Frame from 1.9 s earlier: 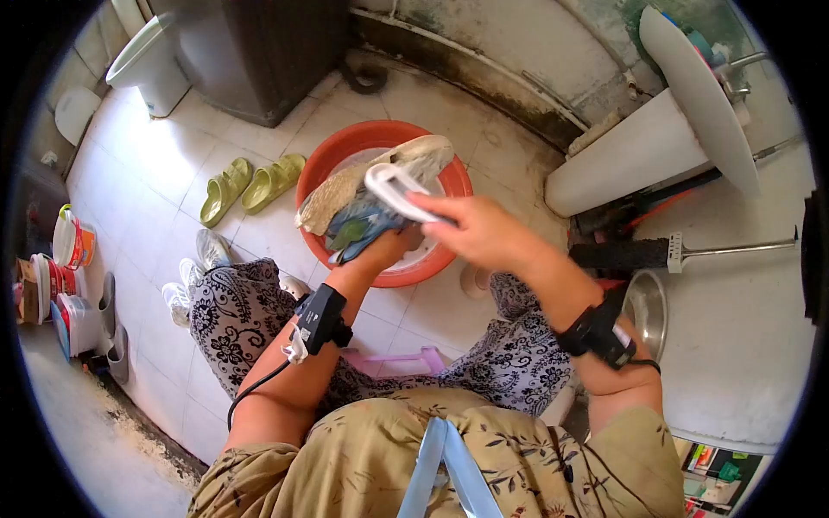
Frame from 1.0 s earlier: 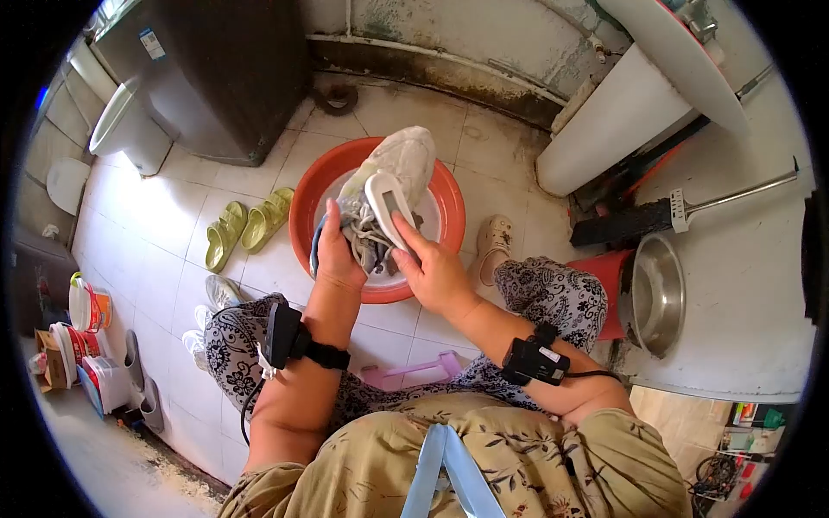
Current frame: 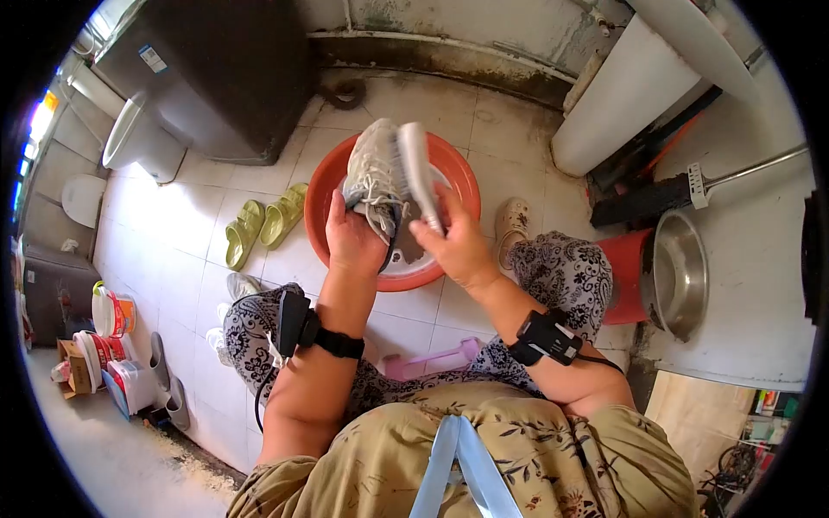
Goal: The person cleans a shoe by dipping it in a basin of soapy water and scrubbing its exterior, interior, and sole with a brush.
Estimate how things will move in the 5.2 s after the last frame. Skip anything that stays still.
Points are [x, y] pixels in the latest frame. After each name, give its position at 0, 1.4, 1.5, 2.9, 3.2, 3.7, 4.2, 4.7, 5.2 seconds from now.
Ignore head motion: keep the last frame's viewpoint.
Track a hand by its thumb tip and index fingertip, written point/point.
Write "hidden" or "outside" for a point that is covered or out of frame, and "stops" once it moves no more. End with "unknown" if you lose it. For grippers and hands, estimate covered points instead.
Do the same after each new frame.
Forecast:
white and blue sneaker: [377, 181] [395, 210] [398, 210] [371, 232] [384, 227] [404, 230] [365, 235] [397, 226] [361, 230]
white scrub brush: [420, 175] [441, 131] [442, 128] [425, 249] [431, 238] [432, 232] [416, 256] [409, 245] [402, 233]
left hand: [341, 182]/[371, 158] [370, 180]/[400, 171] [383, 181]/[402, 168] [357, 209]/[367, 210] [364, 202]/[385, 207] [383, 206]/[400, 213] [329, 206]/[355, 202] [391, 204]/[395, 206] [348, 199]/[365, 199]
right hand: [407, 226]/[420, 185] [431, 156]/[424, 146] [433, 156]/[430, 139] [449, 261]/[433, 252] [442, 256]/[417, 241] [402, 205]/[395, 208] [415, 260]/[400, 248] [386, 203]/[376, 203] [414, 248]/[397, 244]

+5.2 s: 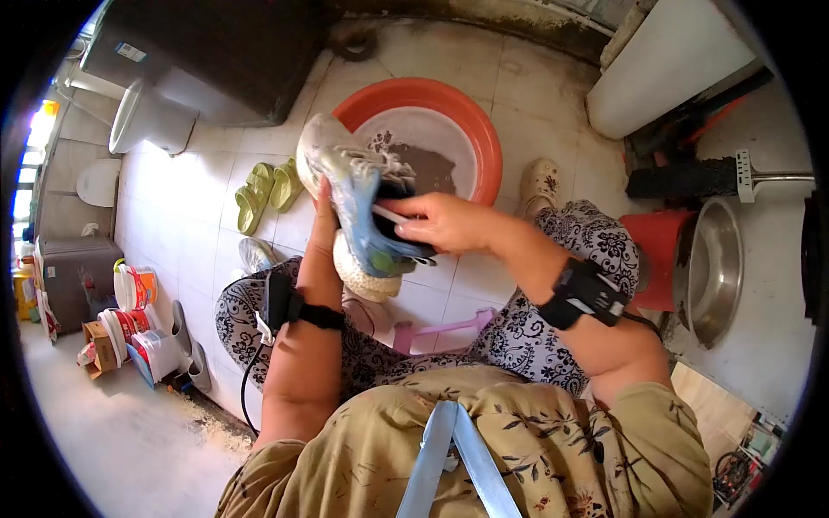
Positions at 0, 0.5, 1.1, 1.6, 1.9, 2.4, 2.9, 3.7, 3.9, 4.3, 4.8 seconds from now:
white and blue sneaker: [352, 205] [393, 200] [365, 204] [379, 201] [338, 194] [386, 198] [340, 199] [373, 199] [348, 197] [347, 198] [373, 197]
white scrub brush: [391, 215] hidden hidden hidden [393, 236] [393, 239] [392, 242] [400, 238] [402, 237] [381, 238] [394, 235]
left hand: [333, 173]/[359, 168] [376, 174]/[385, 172] [343, 175]/[378, 185] [360, 181]/[362, 171] [319, 173]/[351, 171] [374, 184]/[389, 178] [316, 183]/[346, 176] [353, 182]/[358, 178] [329, 187]/[346, 184] [321, 186]/[352, 183] [355, 186]/[368, 183]
right hand: [402, 234]/[387, 225] [382, 162]/[376, 173] [390, 215]/[377, 205] [394, 192]/[393, 185] [404, 253]/[382, 234] [391, 190]/[397, 183] [406, 257]/[386, 237] [392, 202]/[394, 198] [409, 254]/[398, 243] [391, 247]/[378, 233] [391, 194]/[396, 192]

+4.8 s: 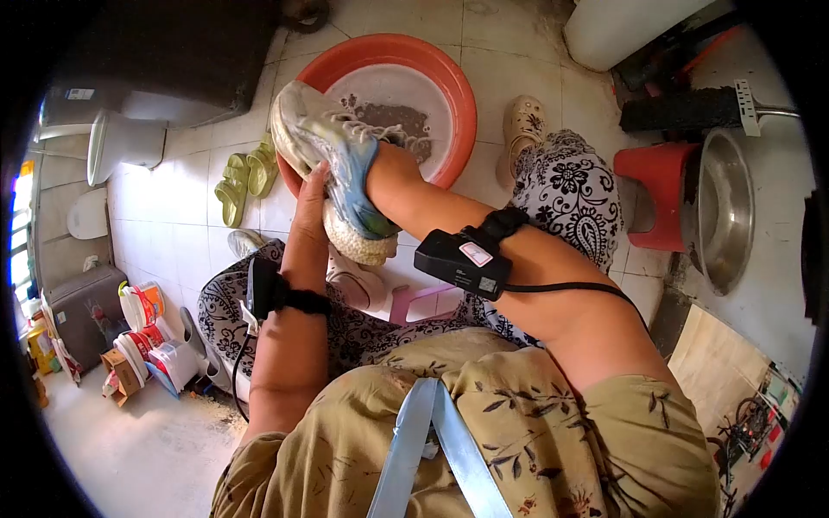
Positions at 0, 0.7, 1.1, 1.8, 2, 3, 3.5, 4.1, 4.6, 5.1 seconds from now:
white and blue sneaker: [337, 166] [301, 178] [308, 180] [326, 182] [315, 177] [312, 163] [306, 162] [305, 162] [282, 163] [316, 151]
white scrub brush: [352, 204] [370, 196] [356, 182] [340, 170] [352, 196] [339, 222] [347, 220] [345, 212] [346, 206] [309, 205]
left hand: [313, 159]/[330, 152] [288, 173]/[295, 161] [296, 173]/[308, 165] [302, 167]/[316, 155] [296, 172]/[294, 162] [290, 166]/[286, 160] [281, 163]/[290, 155] [277, 159]/[296, 148] [245, 160]/[269, 142] [271, 155]/[285, 137]
right hand: [347, 160]/[355, 157] [417, 216]/[389, 202] [388, 213]/[367, 178] [372, 191]/[360, 164] [390, 222]/[366, 195] [381, 241]/[346, 213] [394, 249]/[355, 218] [390, 241]/[351, 215] [399, 234]/[363, 207] [365, 232]/[326, 204]

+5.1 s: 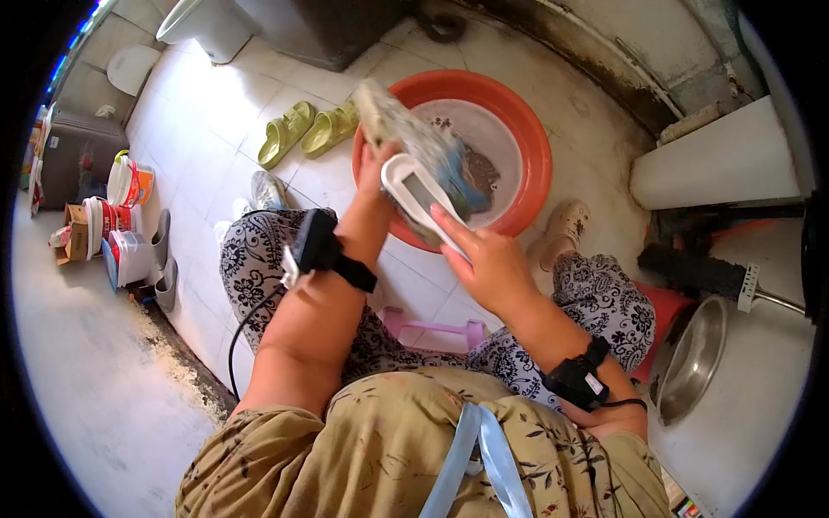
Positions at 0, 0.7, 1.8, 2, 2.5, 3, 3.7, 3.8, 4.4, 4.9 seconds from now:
white and blue sneaker: [417, 153] [382, 135] [427, 178] [438, 193] [446, 199] [460, 205] [462, 194] [460, 179] [463, 193] [444, 190]
white scrub brush: [422, 202] [481, 207] [466, 150] [449, 145] [466, 156] [498, 132] [518, 146] [518, 147] [513, 152] [497, 158]
left hand: [381, 130]/[393, 121] [330, 118]/[368, 106] [408, 158]/[414, 143] [427, 173]/[422, 147] [436, 179]/[434, 155] [447, 185]/[441, 157] [440, 177]/[453, 166] [431, 156]/[453, 158] [430, 151]/[469, 168] [428, 153]/[453, 161]
right hand: [456, 254]/[443, 212] [487, 251]/[489, 207] [488, 197]/[488, 157] [475, 188]/[472, 155] [480, 197]/[481, 165] [504, 170]/[508, 143] [510, 169]/[511, 154] [482, 210]/[479, 196] [514, 175]/[510, 161] [486, 195]/[499, 165]

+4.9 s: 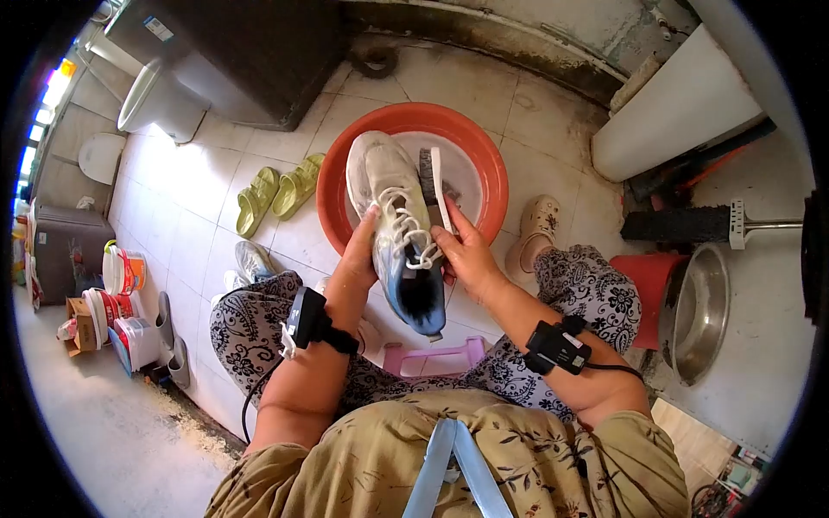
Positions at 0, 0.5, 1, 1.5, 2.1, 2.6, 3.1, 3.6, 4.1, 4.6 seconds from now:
white and blue sneaker: [396, 231] [403, 237] [408, 252] [411, 247] [422, 247] [438, 256] [367, 241] [408, 243] [419, 242] [417, 240]
white scrub brush: [438, 188] [422, 200] [411, 234] [404, 194] [409, 206] [448, 163] [384, 205] [438, 197] [424, 145] [418, 158]
left hand: [373, 201]/[401, 200] [392, 216]/[402, 204] [396, 226]/[403, 209] [400, 227]/[399, 207] [406, 225]/[388, 206] [404, 237]/[390, 214] [384, 233]/[387, 222] [398, 221]/[391, 197] [401, 222]/[396, 191] [392, 222]/[385, 197]
right hand: [434, 226]/[443, 192] [434, 234]/[430, 198] [435, 255]/[422, 221] [435, 205]/[426, 177] [432, 221]/[420, 193] [437, 205]/[430, 176] [436, 257]/[435, 226] [449, 221]/[445, 193] [437, 188]/[432, 158] [438, 212]/[431, 183]

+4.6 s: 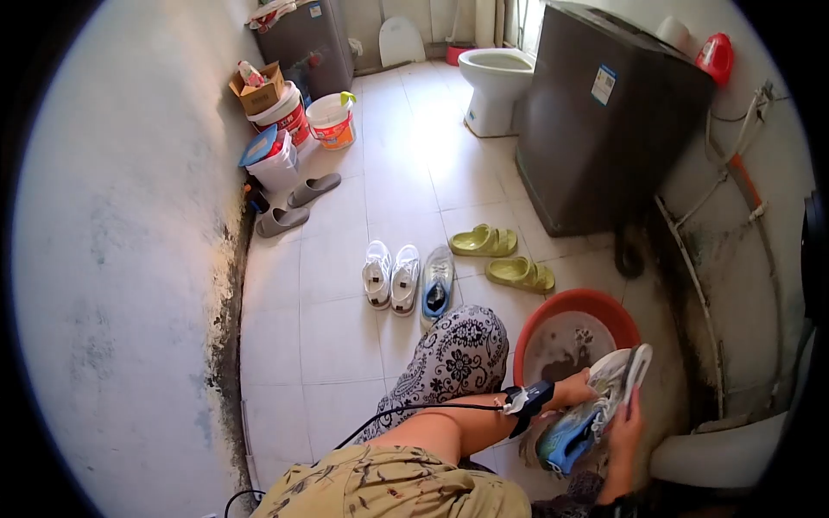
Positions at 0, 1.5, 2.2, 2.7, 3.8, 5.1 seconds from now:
white and blue sneaker: [589, 412] [576, 417] [589, 387] [585, 408] [578, 404] [582, 388]
white scrub brush: [636, 377] [642, 384] [603, 420] [648, 386] [631, 394] [598, 420]
left hand: [596, 393]/[598, 373] [589, 396]/[588, 380] [595, 370]/[592, 349] [599, 390]/[604, 372] [595, 384]/[599, 370] [589, 375]/[594, 375]
right hand: [614, 411]/[624, 393] [632, 406]/[642, 388] [596, 439]/[599, 424] [630, 412]/[642, 394] [615, 420]/[634, 387] [585, 453]/[611, 418]

